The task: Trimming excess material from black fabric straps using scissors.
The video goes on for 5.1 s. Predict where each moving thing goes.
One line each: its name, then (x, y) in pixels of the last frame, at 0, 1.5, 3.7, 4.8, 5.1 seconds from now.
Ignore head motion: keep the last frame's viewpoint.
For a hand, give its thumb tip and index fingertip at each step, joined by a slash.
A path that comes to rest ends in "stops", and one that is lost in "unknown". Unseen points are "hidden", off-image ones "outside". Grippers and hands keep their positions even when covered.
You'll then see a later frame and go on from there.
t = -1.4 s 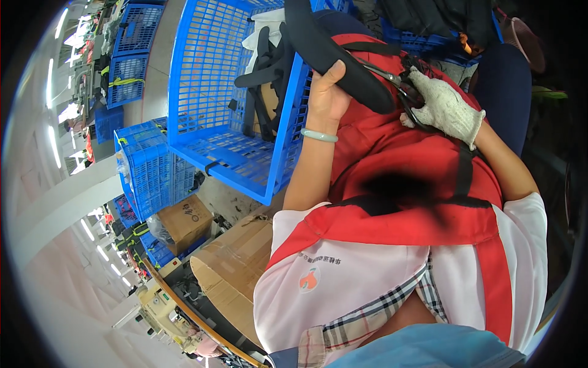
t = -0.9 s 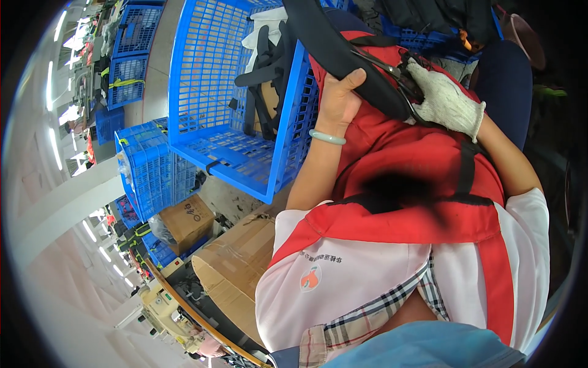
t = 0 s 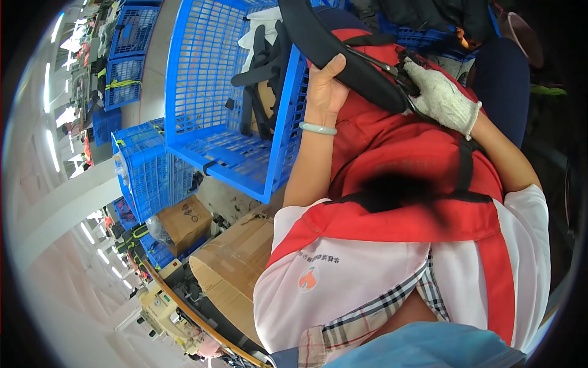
metal scissors with black handles: (393, 71) (393, 71) (396, 49) outside outside
black padded fabric strap: hidden hidden (292, 60) (356, 27) (259, 1)
left hand: (341, 59)/(335, 43) (356, 66)/(346, 48) (310, 103)/(294, 99) (326, 75)/(314, 60) (307, 29)/(308, 24)
right hand: (399, 97)/(404, 68) (401, 89)/(403, 71) (402, 60)/(405, 56) (403, 31)/(392, 31) outside

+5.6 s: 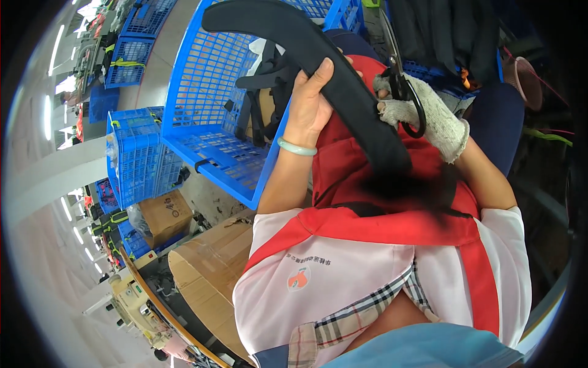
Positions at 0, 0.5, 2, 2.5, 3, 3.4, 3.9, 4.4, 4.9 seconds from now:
metal scissors with black handles: (397, 72) (389, 101) (376, 64) (379, 55) (389, 43) (431, 3) (418, 53) (467, 55) (479, 65)
black padded fabric strap: (320, 57) (313, 62) (320, 41) (323, 33) (334, 22) (340, 29) (356, 149) (381, 120) (329, 53)
left hand: (326, 61)/(336, 54) (302, 44)/(307, 34) (335, 46)/(328, 31) (340, 39)/(331, 24) (357, 32)/(348, 15) (364, 71)/(361, 47) (391, 103)/(388, 96) (405, 173)/(405, 168) (426, 109)/(420, 73)
right hand: (381, 110)/(383, 95) (383, 119)/(382, 104) (370, 99)/(387, 70) (375, 87)/(383, 61) (376, 73)/(392, 56) (408, 31)/(405, 26) (399, 84)/(396, 69) (428, 73)/(427, 59) (442, 82)/(436, 68)

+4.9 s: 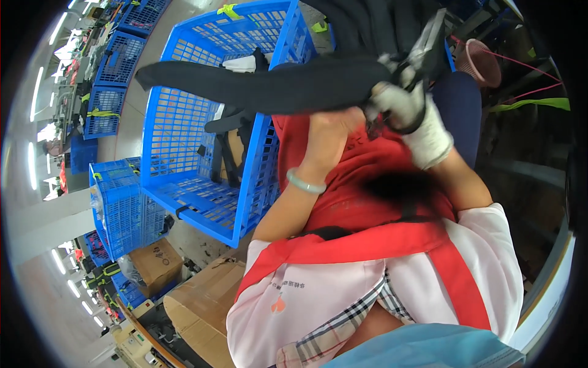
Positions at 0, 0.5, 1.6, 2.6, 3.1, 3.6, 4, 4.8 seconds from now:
metal scissors with black handles: (415, 61) (359, 87) (368, 127) (363, 131) (354, 129) (351, 126) (348, 124) (348, 120)
black padded fabric strap: (271, 90) (244, 95) (251, 101) (266, 103) (272, 104) (279, 105) (275, 104) (280, 104)
left hand: (368, 120)/(358, 87) (316, 99)/(296, 77) (316, 119)/(302, 100) (324, 135)/(313, 113) (323, 132)/(308, 110) (308, 123)/(299, 105) (309, 124)/(299, 105) (306, 120)/(298, 102)
right hand: (381, 90)/(375, 78) (361, 116)/(361, 104) (367, 142)/(372, 139) (363, 148)/(372, 139) (356, 168)/(361, 127) (353, 154)/(359, 134) (355, 152)/(357, 119) (354, 137)/(356, 117)

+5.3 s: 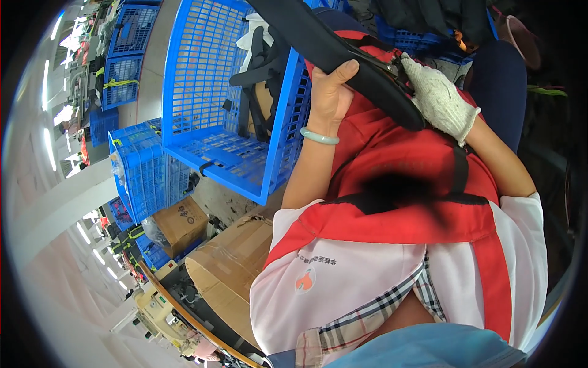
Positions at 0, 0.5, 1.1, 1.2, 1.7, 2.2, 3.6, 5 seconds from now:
metal scissors with black handles: (393, 71) (394, 71) (392, 70) (391, 72) (396, 75) (398, 73) (397, 72) (400, 56)
black padded fabric strap: (326, 50) (325, 51) (327, 52) (327, 54) (328, 57) (335, 56) (343, 62) (333, 55)
left hand: (354, 66)/(345, 47) (355, 69)/(344, 48) (358, 70)/(350, 51) (357, 71)/(349, 52) (355, 71)/(344, 50) (359, 71)/(351, 50) (357, 65)/(348, 49) (335, 52)/(326, 36)
right hand: (402, 93)/(403, 63) (401, 96)/(403, 68) (399, 96)/(400, 65) (400, 98)/(401, 69) (407, 102)/(407, 64) (403, 91)/(407, 70) (406, 94)/(405, 63) (419, 69)/(409, 44)

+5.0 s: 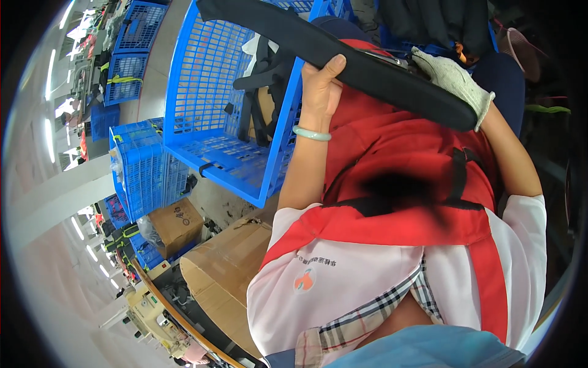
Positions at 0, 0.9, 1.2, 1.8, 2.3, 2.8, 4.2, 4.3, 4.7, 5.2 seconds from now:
metal scissors with black handles: (402, 64) (407, 74) (400, 74) (397, 77) (396, 75) (392, 71) (382, 60) (381, 55) (450, 49) hidden
black padded fabric strap: (338, 61) (346, 70) (357, 78) (359, 77) (364, 80) (369, 79) (375, 87) (375, 87) (345, 41) (382, 59)
left hand: (341, 58)/(332, 43) (346, 67)/(342, 52) (349, 68)/(344, 52) (360, 70)/(348, 55) (346, 61)/(341, 50) (360, 68)/(353, 54) (338, 50)/(334, 41) (339, 52)/(335, 41) (282, 45)/(291, 36) (304, 39)/(313, 31)
right hand: (420, 78)/(411, 53) (421, 93)/(418, 66) (411, 92)/(409, 74) (410, 91)/(406, 74) (405, 95)/(404, 77) (400, 90)/(402, 72) (390, 78)/(397, 65) (390, 75)/(399, 59) (442, 46)/(429, 51) (406, 73)/(406, 75)

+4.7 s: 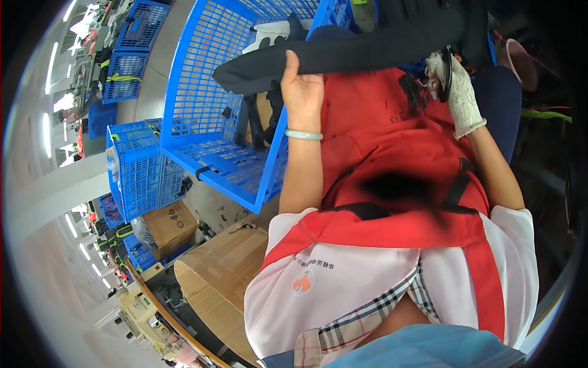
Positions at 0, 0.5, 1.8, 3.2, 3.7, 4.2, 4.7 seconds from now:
metal scissors with black handles: (445, 61) hidden (427, 38) (386, 48) (401, 57) (409, 107) (408, 109)
black padded fabric strap: (342, 53) (378, 71) hidden hidden hidden hidden hidden
black padded fabric strap: hidden hidden hidden (280, 51) (295, 49) (296, 56) (297, 55)
left hand: (281, 56)/(290, 47) (302, 50)/(312, 42) (273, 90)/(274, 87) (361, 100)/(350, 76) (367, 90)/(355, 72) (359, 96)/(350, 76) (363, 99)/(353, 77)
right hand: (437, 58)/(424, 63) (401, 85)/(401, 87) (416, 46)/(416, 42) (375, 64)/(369, 61) (396, 85)/(390, 74) (417, 151)/(420, 105) (409, 141)/(414, 114)

